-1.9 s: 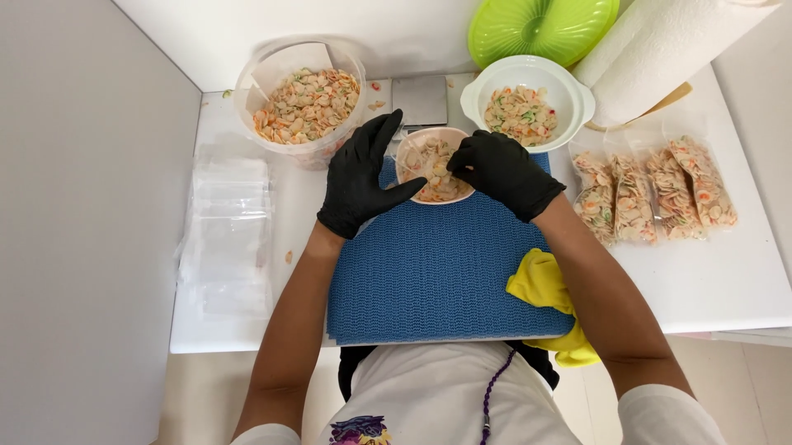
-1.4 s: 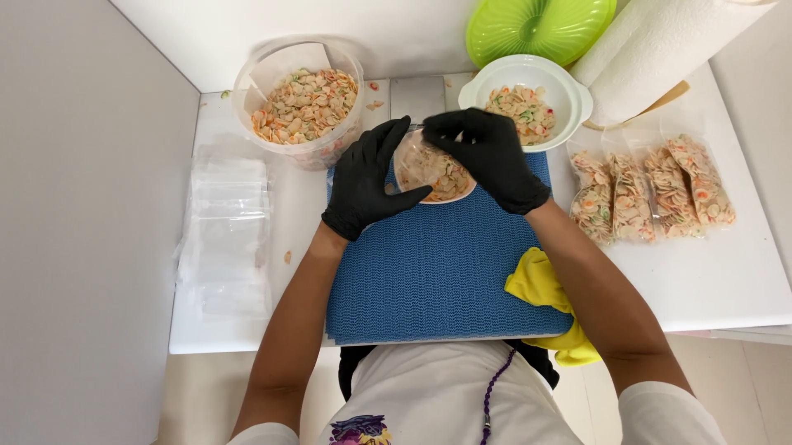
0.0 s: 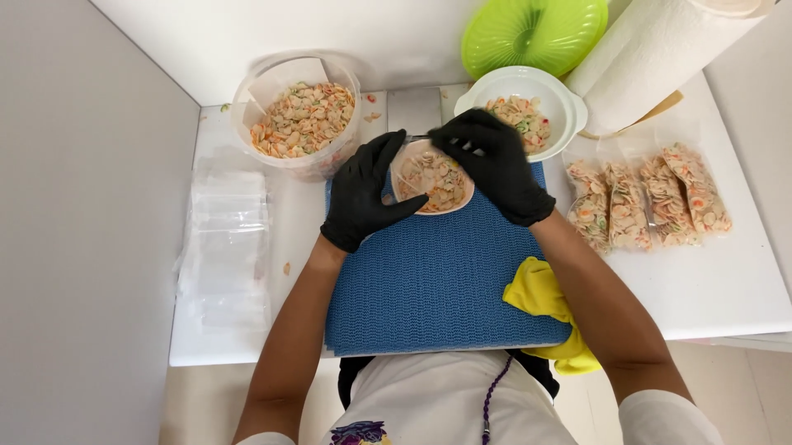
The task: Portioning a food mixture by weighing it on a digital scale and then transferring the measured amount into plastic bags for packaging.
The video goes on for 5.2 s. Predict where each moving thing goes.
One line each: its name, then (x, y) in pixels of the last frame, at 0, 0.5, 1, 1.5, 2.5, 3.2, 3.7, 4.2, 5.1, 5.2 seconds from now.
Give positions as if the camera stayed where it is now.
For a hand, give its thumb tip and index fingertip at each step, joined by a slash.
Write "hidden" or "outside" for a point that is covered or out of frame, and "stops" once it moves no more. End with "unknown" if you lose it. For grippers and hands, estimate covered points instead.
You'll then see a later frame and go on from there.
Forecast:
right hand: (435, 146)/(432, 138) (427, 193)/(434, 179) (432, 175)/(434, 168) (442, 147)/(444, 138) (443, 151)/(444, 136) (438, 177)/(448, 164) (440, 165)/(442, 158) (436, 142)/(429, 126) (434, 193)/(438, 177) (436, 189)/(439, 179)

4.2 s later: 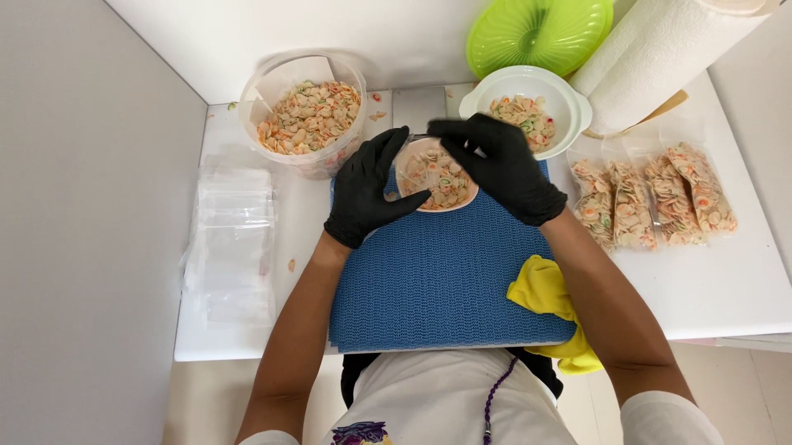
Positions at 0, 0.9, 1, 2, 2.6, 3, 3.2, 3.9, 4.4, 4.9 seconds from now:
right hand: (441, 139)/(434, 124) (438, 191)/(442, 176) (440, 188)/(443, 178) (450, 154)/(453, 146) (449, 164)/(449, 161) (446, 162)/(449, 157) (447, 166)/(443, 158) (434, 150)/(425, 136) (432, 186)/(444, 173) (433, 141)/(442, 118)

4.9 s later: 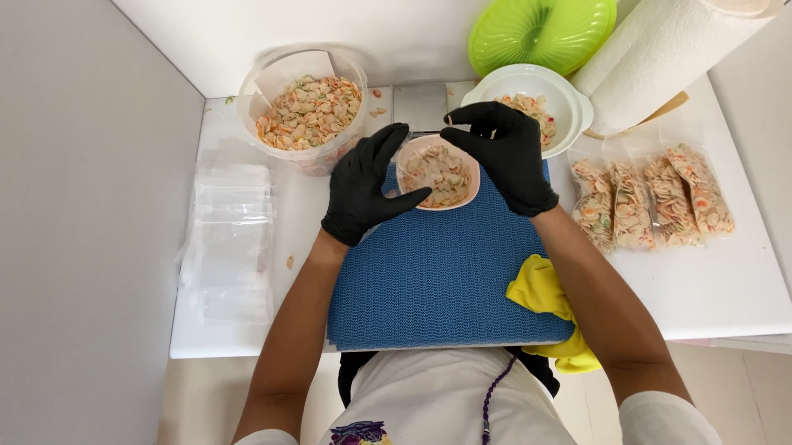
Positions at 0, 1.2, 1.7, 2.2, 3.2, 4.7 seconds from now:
right hand: (437, 139)/(447, 116) (448, 185)/(453, 173) (443, 141)/(443, 132) (444, 186)/(449, 175) (437, 146)/(433, 139) (442, 138)/(437, 125)

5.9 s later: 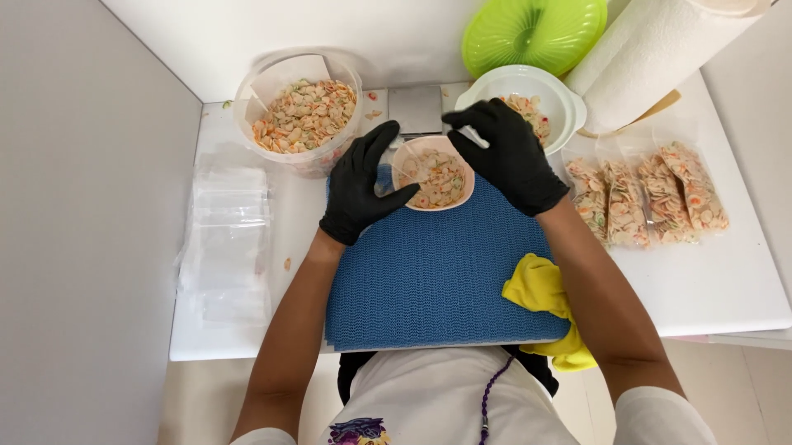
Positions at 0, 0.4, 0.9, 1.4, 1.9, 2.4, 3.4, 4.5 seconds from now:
right hand: (445, 141)/(445, 128) (435, 171)/(445, 156) (434, 167)/(446, 162) (434, 143)/(440, 142) (439, 152)/(438, 142) (408, 195)/(419, 169) (440, 145)/(440, 135) (440, 140)/(445, 133)

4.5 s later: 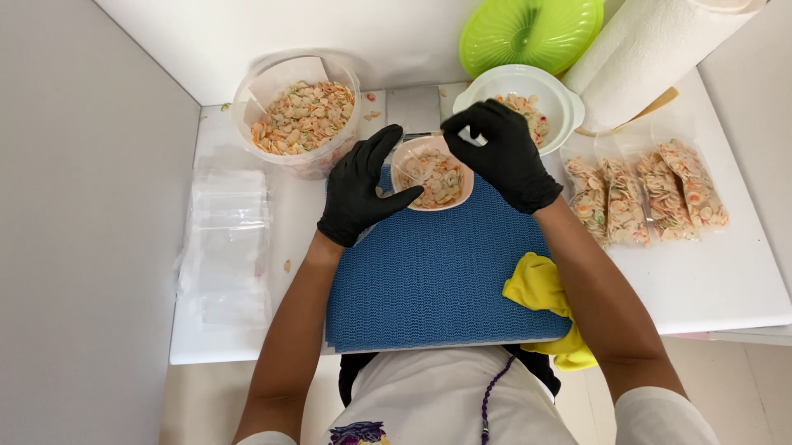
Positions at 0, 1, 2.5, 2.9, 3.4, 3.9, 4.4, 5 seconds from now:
right hand: (440, 138)/(444, 131) (432, 145)/(432, 133) (434, 164)/(435, 153) (430, 175)/(434, 171) (429, 144)/(430, 137) (426, 148)/(427, 144) (434, 136)/(435, 126) (426, 181)/(430, 176)

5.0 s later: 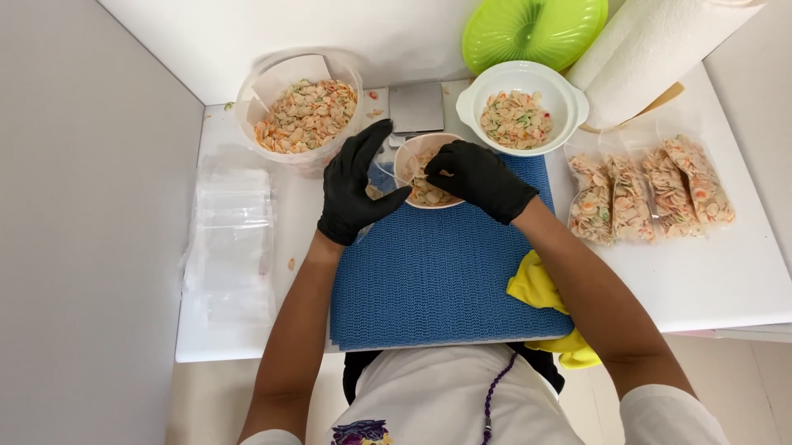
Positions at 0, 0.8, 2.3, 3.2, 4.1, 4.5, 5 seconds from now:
right hand: (428, 180)/(432, 175) (442, 140)/(443, 126) (447, 157)/(452, 149) (444, 168)/(441, 161) (451, 130)/(440, 123) (425, 191)/(429, 179) (426, 188)/(431, 173)

